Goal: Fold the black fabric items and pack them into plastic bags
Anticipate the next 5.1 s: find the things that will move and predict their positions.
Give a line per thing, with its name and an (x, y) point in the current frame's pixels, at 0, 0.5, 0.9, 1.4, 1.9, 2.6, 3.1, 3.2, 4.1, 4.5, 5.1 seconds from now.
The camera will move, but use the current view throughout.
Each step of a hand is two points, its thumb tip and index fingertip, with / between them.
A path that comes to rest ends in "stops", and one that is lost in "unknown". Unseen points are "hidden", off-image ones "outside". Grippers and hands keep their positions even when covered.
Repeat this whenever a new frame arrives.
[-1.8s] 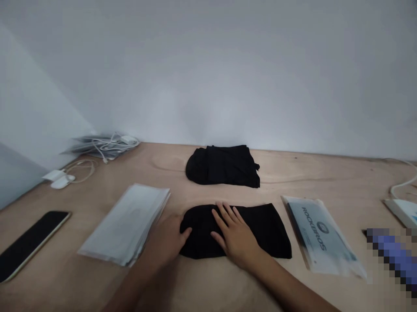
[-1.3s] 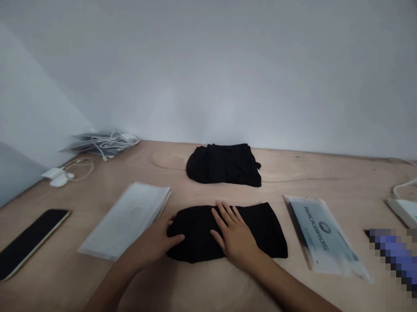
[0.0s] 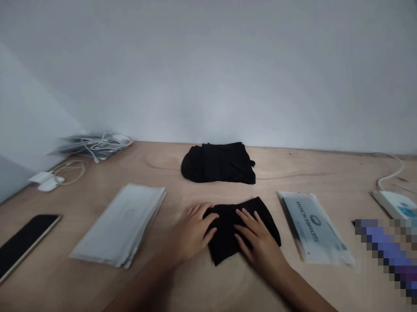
black fabric balaclava: (238, 229) (229, 242) (230, 238) (232, 239) (232, 223) (232, 222) (232, 224) (232, 222) (239, 223) stops
frosted Rockbros zip bag: (119, 224) (119, 224) (119, 224) (119, 224) (119, 224) (119, 224) (119, 224) (119, 224) (120, 224) (120, 224) (196, 230)
left hand: (211, 228)/(220, 219) (198, 280)/(214, 259) (205, 264)/(218, 264) (215, 240)/(224, 236) (220, 217)/(223, 208) (226, 224)/(230, 208) (223, 234)/(229, 213) (217, 227)/(227, 210) (150, 212)/(147, 208) (145, 214)/(146, 213) (212, 218)/(217, 216)
right hand: (240, 236)/(233, 229) (245, 292)/(226, 270) (251, 282)/(230, 262) (257, 250)/(249, 234) (247, 216)/(246, 210) (238, 206)/(240, 200) (242, 220)/(233, 213) (243, 224)/(236, 215) (236, 243)/(229, 216) stops

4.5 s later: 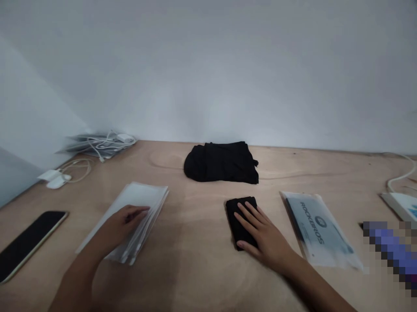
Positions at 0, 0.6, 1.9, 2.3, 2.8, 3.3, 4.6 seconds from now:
black fabric balaclava: (242, 223) (242, 222) (231, 223) (231, 224) (231, 226) (227, 228) (212, 232)
frosted Rockbros zip bag: (124, 221) (199, 229) (205, 230) (206, 230) (210, 233) (208, 233) (206, 233)
left hand: (148, 211)/(149, 211) (214, 217)/(220, 215) (224, 233)/(233, 213) (226, 234)/(228, 206) (224, 233)/(226, 206) (225, 233)/(227, 209) (222, 252)/(225, 223)
right hand: (239, 241)/(232, 214) (238, 240)/(233, 213) (226, 241)/(214, 223) (232, 249)/(216, 233) (233, 250)/(218, 227) (237, 252)/(222, 230) (231, 237)/(219, 222)

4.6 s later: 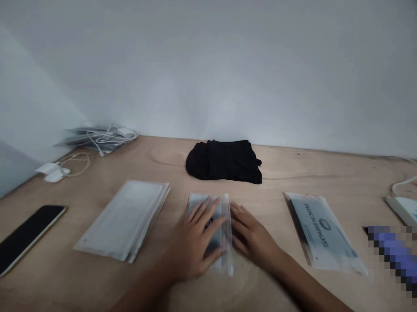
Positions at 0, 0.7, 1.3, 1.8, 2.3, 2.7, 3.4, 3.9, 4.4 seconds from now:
black fabric balaclava: (214, 231) (218, 253) (220, 248) (243, 233) hidden hidden hidden hidden hidden
frosted Rockbros zip bag: (209, 233) (220, 260) (222, 251) (247, 234) (296, 231) (327, 230) (332, 230) stops
left hand: (224, 252)/(228, 222) (228, 301)/(241, 260) (241, 256)/(237, 219) (222, 221)/(224, 207) (211, 216)/(211, 201) (211, 215)/(211, 202) (201, 172)/(201, 174) (203, 176)/(204, 174) (199, 178)/(201, 180)
right hand: (233, 237)/(222, 222) (244, 213)/(244, 222) (249, 221)/(248, 228) (263, 215)/(262, 219) unknown

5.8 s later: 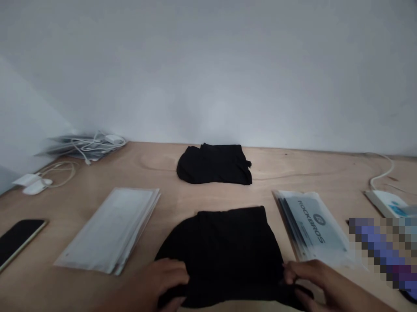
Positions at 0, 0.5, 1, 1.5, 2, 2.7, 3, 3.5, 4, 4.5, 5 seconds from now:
black fabric balaclava: (223, 257) (226, 237) (221, 238) (221, 238) (221, 240) (223, 240) (223, 241) (242, 237) (227, 245) (221, 244) (222, 244)
left hand: (173, 292)/(192, 286) (195, 217)/(195, 214) (206, 245)/(212, 221) (208, 247)/(216, 224) (183, 232)/(181, 228) (181, 235)/(184, 223) (183, 232)/(183, 214) (227, 224)/(231, 215) (213, 260)/(214, 247) (200, 278)/(219, 263) (199, 276)/(217, 263)
right hand: (294, 288)/(280, 283) (268, 212)/(262, 205) (247, 240)/(241, 218) (246, 236)/(245, 212) (249, 236)/(247, 212) (208, 244)/(205, 222) (212, 240)/(209, 219) (252, 230)/(246, 211) (243, 285)/(226, 258) (243, 296)/(223, 265) (251, 285)/(231, 273)

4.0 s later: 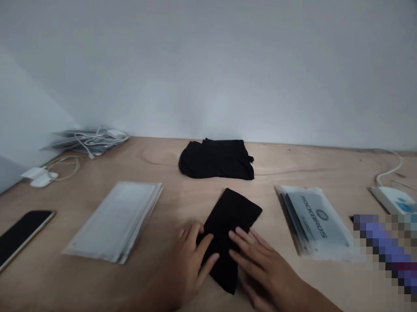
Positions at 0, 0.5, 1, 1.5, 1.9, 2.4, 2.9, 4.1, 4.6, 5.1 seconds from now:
black fabric balaclava: (228, 237) (222, 236) (223, 236) (222, 228) (224, 227) (220, 219) (238, 218) (225, 224) (223, 225) (222, 227)
frosted Rockbros zip bag: (114, 220) (114, 220) (114, 220) (114, 220) (114, 220) (112, 221) (167, 228) (197, 226) (198, 230) (199, 231)
left hand: (214, 252)/(215, 239) (202, 268)/(220, 254) (200, 266)/(218, 254) (211, 216)/(213, 207) (215, 231)/(224, 210) (143, 205)/(142, 199) (187, 210)/(191, 202) (214, 222)/(222, 222) (218, 225)/(220, 201) (221, 228)/(222, 203)
right hand: (243, 275)/(227, 250) (243, 286)/(224, 257) (251, 276)/(232, 264) (241, 218)/(236, 203) (235, 232)/(225, 219) (221, 239)/(213, 216) (241, 236)/(228, 218) (225, 247)/(208, 228) (230, 247)/(212, 226) (229, 251)/(215, 225)

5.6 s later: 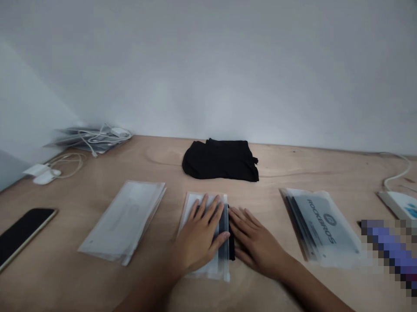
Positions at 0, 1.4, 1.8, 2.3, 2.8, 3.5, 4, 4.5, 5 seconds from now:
black fabric balaclava: (220, 231) (219, 255) (218, 238) (232, 228) (333, 227) hidden hidden hidden hidden
black fabric balaclava: (220, 160) (220, 160) (220, 160) (220, 160) (220, 160) (220, 160) (220, 160) (222, 160) (222, 169)
frosted Rockbros zip bag: (205, 235) (220, 263) (221, 239) (235, 230) (336, 227) (326, 229) (336, 231) stops
left hand: (228, 234)/(228, 206) (240, 311)/(248, 265) (235, 248)/(233, 215) (221, 218)/(222, 200) (215, 213)/(214, 200) (214, 213)/(213, 200) (202, 180)/(204, 176) (200, 177)/(202, 173) (193, 192)/(201, 189)
right hand: (237, 247)/(223, 222) (246, 204)/(242, 207) (242, 218)/(242, 222) (249, 211)/(250, 214) (351, 204)/(347, 199) (302, 219)/(297, 198) (274, 188)/(265, 177) (256, 181)/(249, 176) (268, 196)/(261, 197)

